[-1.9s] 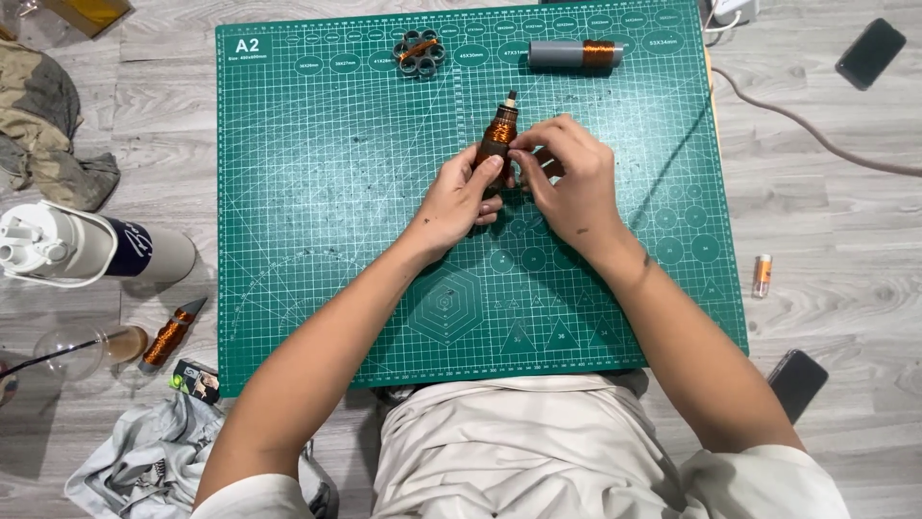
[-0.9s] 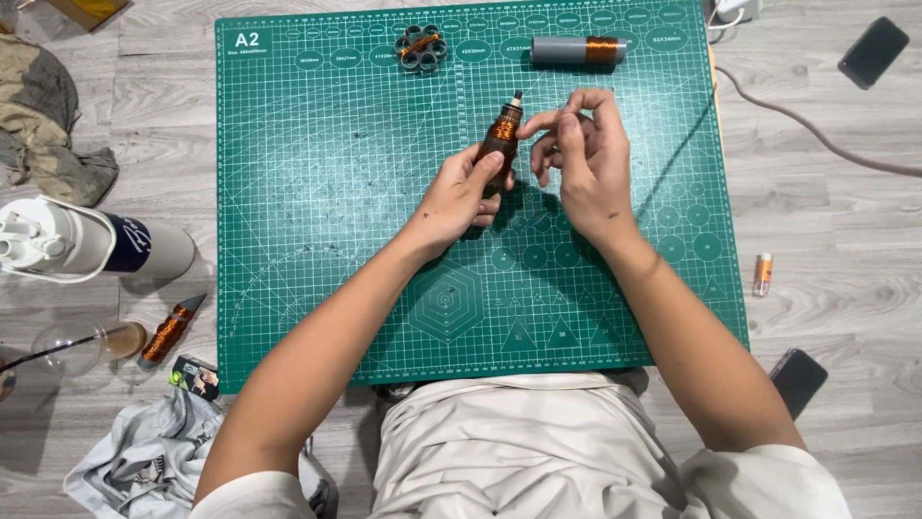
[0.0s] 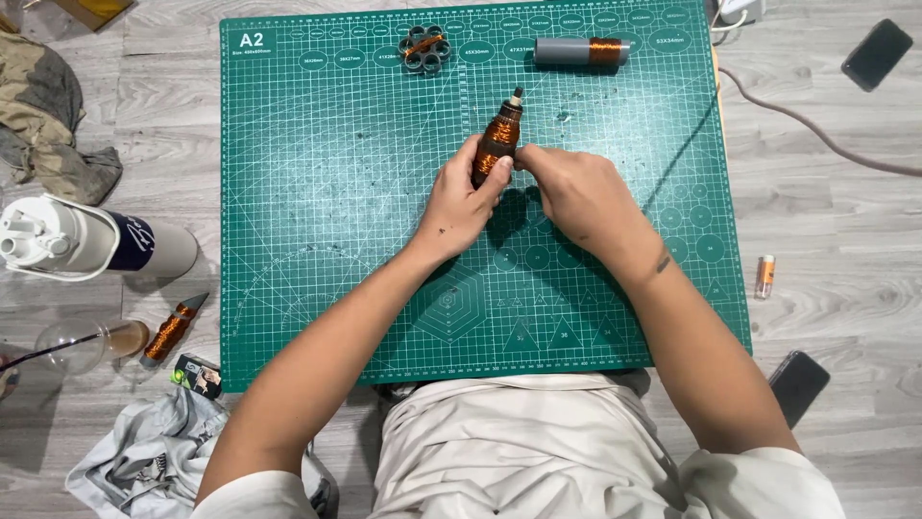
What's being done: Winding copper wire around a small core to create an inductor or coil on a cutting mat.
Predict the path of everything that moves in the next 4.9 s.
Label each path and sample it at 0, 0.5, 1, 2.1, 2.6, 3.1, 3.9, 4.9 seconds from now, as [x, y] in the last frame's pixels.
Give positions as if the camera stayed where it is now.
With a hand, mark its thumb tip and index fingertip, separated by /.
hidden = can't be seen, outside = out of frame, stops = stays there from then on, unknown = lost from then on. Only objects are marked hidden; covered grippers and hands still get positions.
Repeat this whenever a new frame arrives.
green bottle-shaped core wound with copper wire: [498, 140] [485, 135] [479, 137] [445, 114] [458, 119] [469, 122] [469, 124] [490, 118]
left hand: [506, 160]/[510, 159] [489, 150]/[498, 157] [494, 149]/[496, 164] [439, 109]/[470, 112] [449, 130]/[485, 118] [484, 143]/[496, 125] [492, 156]/[496, 123] [474, 156]/[502, 115]
right hand: [536, 163]/[531, 175] [530, 171]/[514, 180] [520, 177]/[508, 184] [517, 167]/[504, 170] [494, 191]/[494, 172] [495, 189]/[495, 191] [510, 163]/[499, 163] [515, 174]/[507, 169]

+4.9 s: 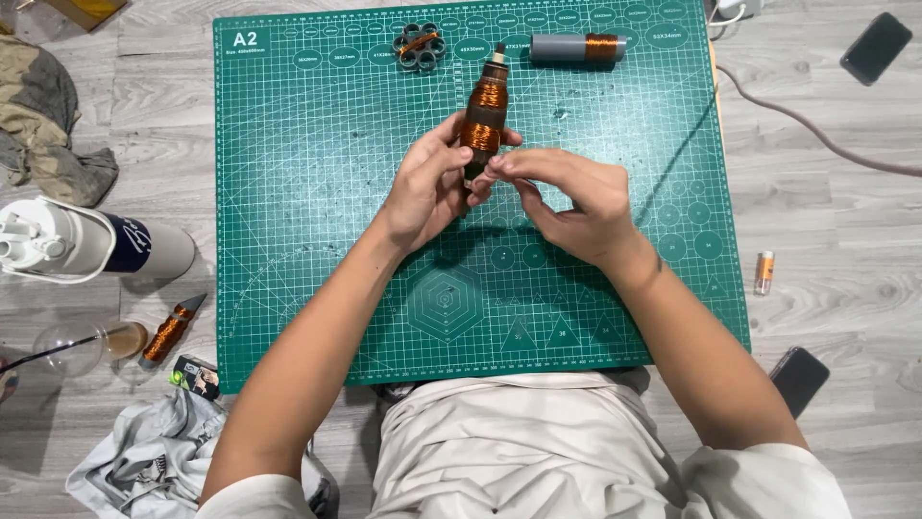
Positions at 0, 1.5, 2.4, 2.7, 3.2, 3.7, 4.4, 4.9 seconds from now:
green bottle-shaped core wound with copper wire: [486, 115] [480, 208] [497, 133] [493, 137] [502, 146] [503, 147] [500, 146] [495, 143]
left hand: [470, 154]/[498, 112] [456, 151]/[472, 163] [505, 156]/[518, 131] [496, 150]/[508, 130] [508, 157]/[517, 136] [512, 158]/[519, 135] [510, 157]/[512, 133] [509, 159]/[508, 131]
right hand: [510, 173]/[502, 167] [485, 227]/[488, 194] [502, 167]/[499, 158] [510, 152]/[525, 112] [531, 147]/[524, 139] [546, 141]/[529, 146] [560, 135]/[542, 134] [541, 141]/[540, 139]

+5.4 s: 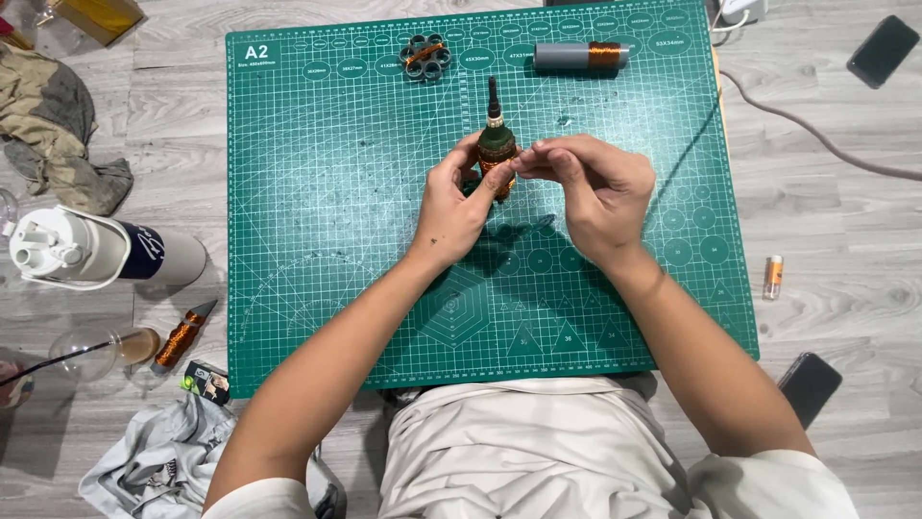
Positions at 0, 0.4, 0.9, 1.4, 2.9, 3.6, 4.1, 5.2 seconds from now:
left hand: [511, 165]/[506, 133] [507, 163]/[505, 131] [512, 169]/[510, 133] [506, 164]/[513, 132] [505, 173]/[527, 152] [511, 181]/[526, 150] [511, 180]/[526, 150] [503, 171]/[514, 134]
right hand: [555, 147]/[534, 149] [551, 143]/[542, 156] [558, 142]/[544, 157] [542, 152]/[549, 129] [536, 177]/[537, 177] [536, 180]/[538, 180] [539, 182]/[537, 182] [529, 161]/[525, 159]

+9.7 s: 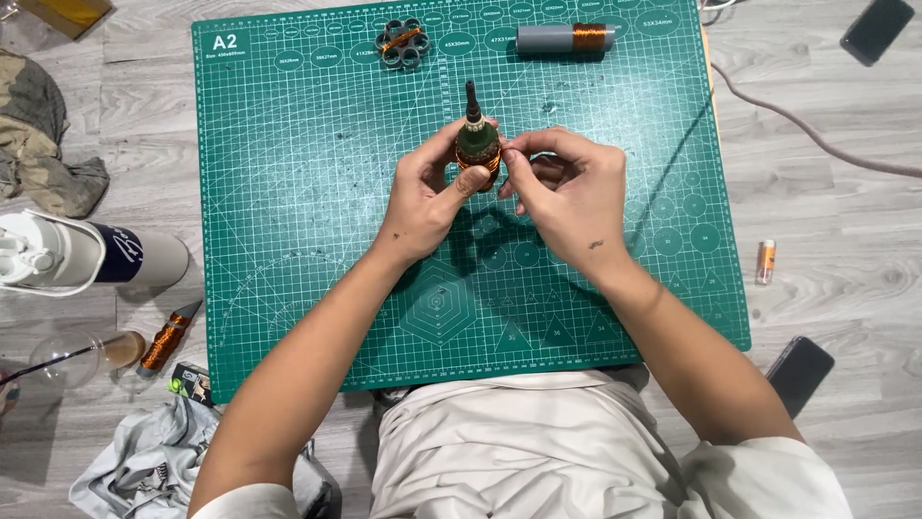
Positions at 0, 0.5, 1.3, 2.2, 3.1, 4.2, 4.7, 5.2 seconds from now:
left hand: [490, 167]/[492, 114] [487, 167]/[494, 123] [480, 164]/[503, 127] [468, 148]/[494, 125] [467, 147]/[500, 130] [472, 147]/[496, 130] [470, 151]/[500, 137] [480, 155]/[508, 144]
right hand: [510, 157]/[501, 150] [504, 156]/[502, 149] [506, 160]/[511, 149] [539, 131]/[527, 132] [558, 111]/[553, 102] [504, 143]/[508, 127] [496, 147]/[494, 145] [501, 153]/[504, 159]

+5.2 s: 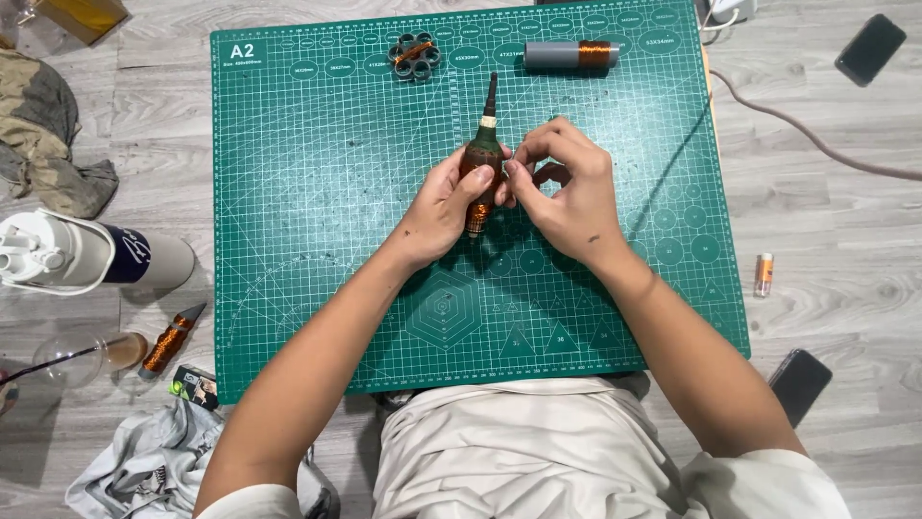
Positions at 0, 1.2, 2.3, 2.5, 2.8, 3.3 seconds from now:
green bottle-shaped core wound with copper wire: [481, 166] [443, 143] [460, 146] [454, 164] [455, 181] [463, 160]
left hand: [491, 164]/[518, 154] [436, 131]/[472, 121] [473, 149]/[480, 125] [477, 165]/[477, 102] [480, 213]/[487, 164] [476, 197]/[470, 138]
right hand: [511, 163]/[514, 168] [510, 165]/[501, 184] [480, 193]/[476, 214] [482, 203]/[486, 225] [488, 209]/[494, 235] [501, 188]/[484, 198]

